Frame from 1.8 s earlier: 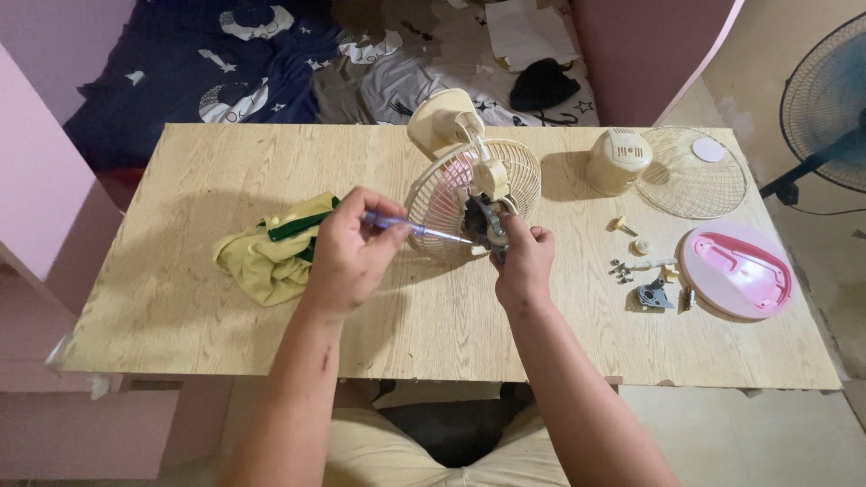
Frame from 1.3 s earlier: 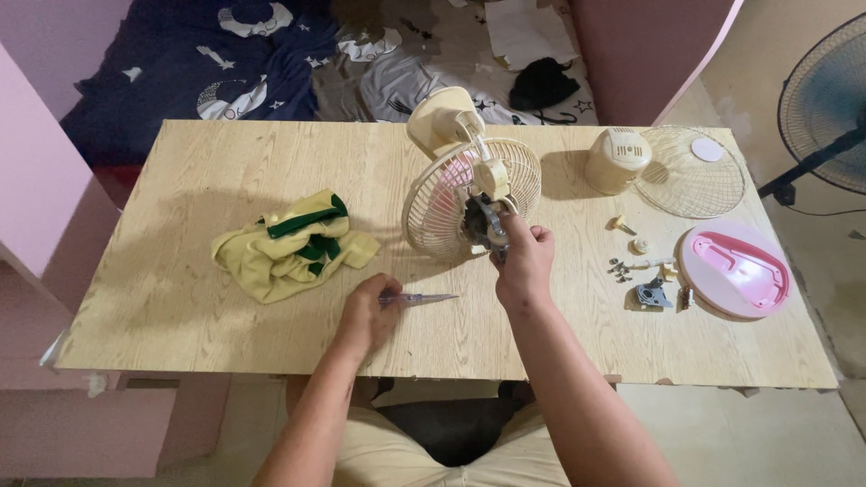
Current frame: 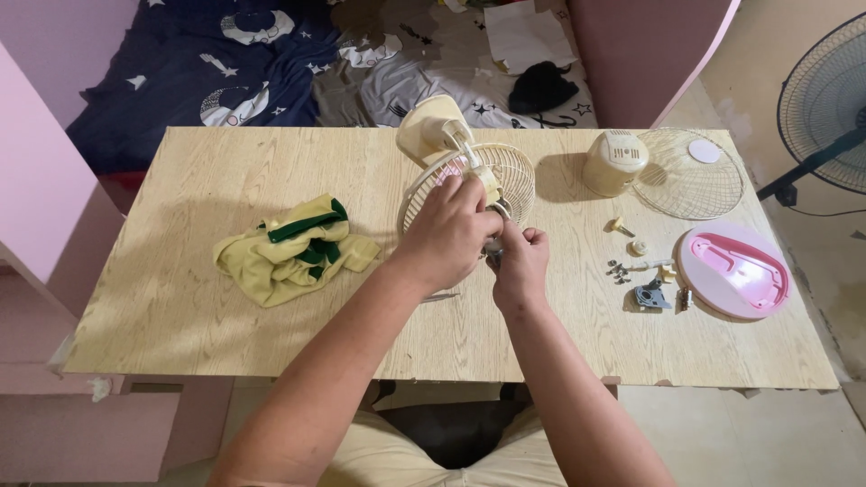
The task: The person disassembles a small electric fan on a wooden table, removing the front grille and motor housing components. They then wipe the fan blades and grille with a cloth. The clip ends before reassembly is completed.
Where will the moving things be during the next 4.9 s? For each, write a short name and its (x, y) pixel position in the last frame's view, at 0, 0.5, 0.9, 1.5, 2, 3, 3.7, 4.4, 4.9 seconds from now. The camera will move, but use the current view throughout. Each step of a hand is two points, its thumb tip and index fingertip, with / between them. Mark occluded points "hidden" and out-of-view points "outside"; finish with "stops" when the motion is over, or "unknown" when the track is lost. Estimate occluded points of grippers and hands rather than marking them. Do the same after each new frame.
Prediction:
fan motor with rear grille: (471, 203) (471, 202) (469, 203) (468, 203) (468, 204) (467, 204) (470, 203) (460, 229) (454, 233)
cream plastic fan stand: (434, 130) (437, 129) (435, 130) (435, 131) (433, 132) (430, 132) (434, 131) (390, 206) (386, 204)
left hand: (490, 232)/(486, 238) (489, 232)/(486, 237) (484, 241)/(480, 242) (478, 241)/(488, 236) (482, 243)/(486, 241) (480, 238)/(477, 233) (412, 216)/(411, 209) (429, 245)/(431, 244) (420, 254)/(421, 251)
right hand: (504, 221)/(522, 233) (504, 222)/(522, 232) (502, 223)/(521, 232) (505, 221)/(522, 232) (504, 223)/(521, 233) (498, 220)/(519, 231) (505, 215)/(526, 226) (472, 188)/(502, 189) (456, 189)/(497, 192)

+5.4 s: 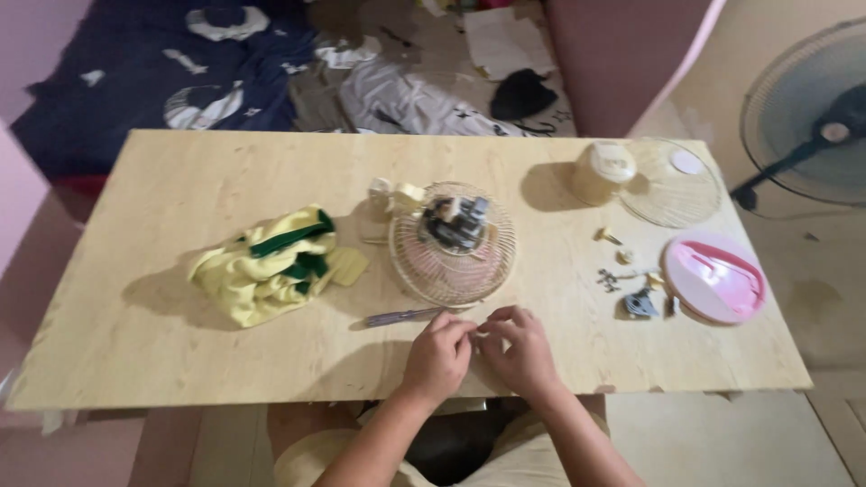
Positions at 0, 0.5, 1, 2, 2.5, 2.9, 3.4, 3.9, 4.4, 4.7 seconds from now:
small white plastic gear: (445, 210) (445, 210) (445, 210) (445, 210) (445, 210) (449, 210) (430, 202) (455, 297) (504, 331) (560, 313)
left hand: (466, 336)/(474, 328) (535, 318)/(537, 314) (576, 294)/(577, 291) (546, 323)/(548, 316) (475, 281)/(473, 274) (449, 226)/(438, 214) (426, 213)/(419, 212) (446, 299)/(449, 292) (486, 337)/(487, 316) (520, 336)/(532, 310)
right hand: (483, 339)/(485, 326) (548, 325)/(550, 321) (564, 322)/(588, 300) (572, 316)/(576, 306) (481, 286)/(515, 246) (451, 297)/(473, 249) (448, 298)/(477, 252) (454, 312)/(469, 277) (500, 345)/(506, 321) (543, 324)/(553, 310)

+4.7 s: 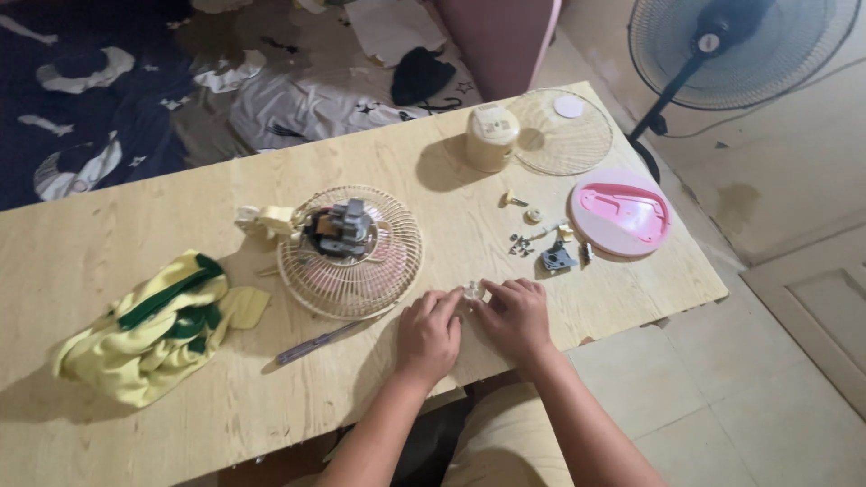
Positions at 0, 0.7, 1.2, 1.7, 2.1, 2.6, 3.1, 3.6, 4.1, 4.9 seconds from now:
purple-handled screwdriver: (317, 342) (317, 342) (317, 342) (317, 342) (326, 334) (268, 310) (306, 238) (299, 244) (295, 247) (280, 260)
fan motor with rear grille: (349, 250) (349, 250) (349, 250) (349, 250) (349, 250) (349, 250) (347, 251) (359, 247) (363, 248) (378, 247)
cream plastic fan stand: (257, 235) (257, 235) (257, 235) (257, 235) (257, 235) (257, 235) (272, 262) (286, 286) (281, 296) (293, 307)
small white plastic gear: (472, 292) (510, 218) (487, 204) stops
left hand: (456, 321)/(461, 292) (500, 238)/(499, 224) (492, 239)/(490, 218) (411, 329)/(410, 322) (334, 339)/(324, 329) (273, 279)/(283, 263) (282, 229)/(308, 200) (280, 244)/(303, 221) (286, 250)/(298, 242) (322, 267)/(331, 247)
right hand: (474, 303)/(482, 286) (480, 296)/(493, 274) (482, 297)/(498, 271) (480, 287)/(504, 266) (484, 282)/(504, 260) (389, 277)/(440, 229) (354, 236)/(370, 188) (374, 240)/(374, 189) (381, 240)/(373, 194) (395, 247)/(395, 228)

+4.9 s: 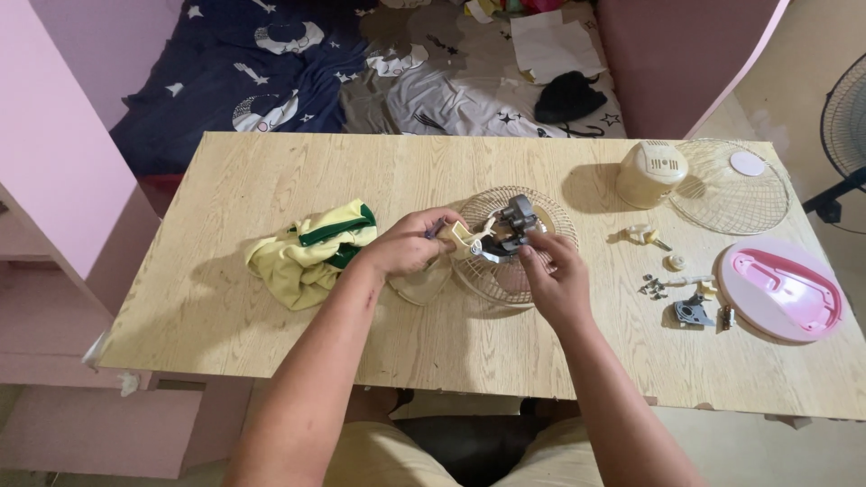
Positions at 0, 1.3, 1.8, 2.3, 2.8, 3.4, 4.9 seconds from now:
purple-handled screwdriver: (436, 230) (434, 194) (404, 241) (401, 248) (433, 224) (441, 214) (401, 203)
cream plastic fan stand: (421, 275) (425, 282) (442, 294) (450, 288) (450, 282) (445, 279) (446, 290)
left hand: (455, 248)/(467, 233) (420, 213)/(430, 197) (464, 291)/(433, 270) (454, 288)/(442, 260) (440, 273)/(443, 248) (455, 238)/(453, 237) (445, 256)/(418, 218)
right hand: (523, 251)/(526, 234) (479, 245)/(475, 250) (476, 250)/(470, 255) (503, 260)/(495, 263) (500, 264)/(493, 266) (499, 251)/(493, 261) (486, 239)/(483, 249)

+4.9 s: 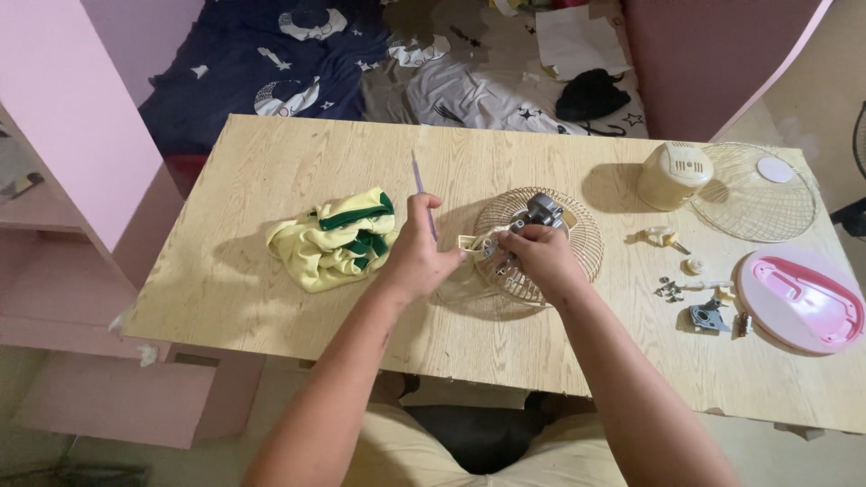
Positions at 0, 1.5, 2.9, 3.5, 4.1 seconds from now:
purple-handled screwdriver: (422, 193) (501, 204) hidden hidden hidden
left hand: (462, 248)/(436, 209) (510, 219)/(505, 200) (522, 221)/(545, 206) (530, 205)/(530, 186) (544, 220)/(551, 202)

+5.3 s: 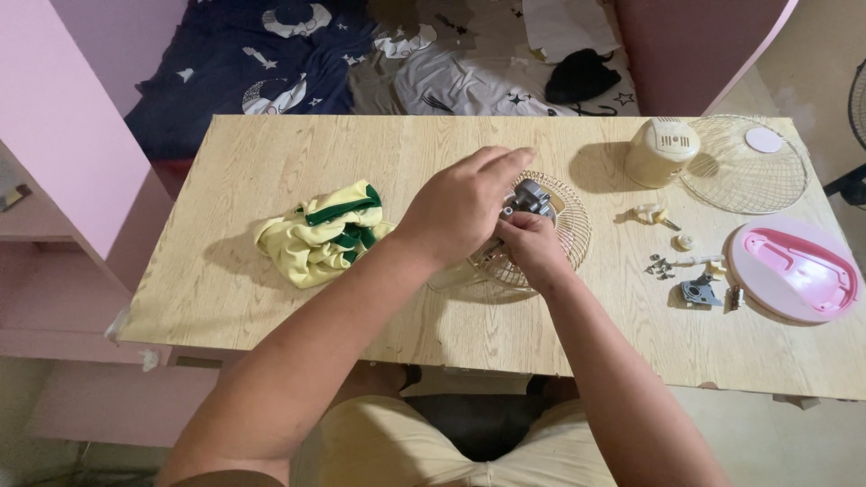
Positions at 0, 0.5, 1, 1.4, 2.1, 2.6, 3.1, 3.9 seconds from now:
left hand: (516, 183)/(524, 158) (510, 203)/(505, 196) (504, 202)/(507, 170) (509, 202)/(521, 173) (490, 211)/(512, 184) (493, 210)/(506, 185) (486, 212)/(503, 186) (467, 190)/(462, 177)

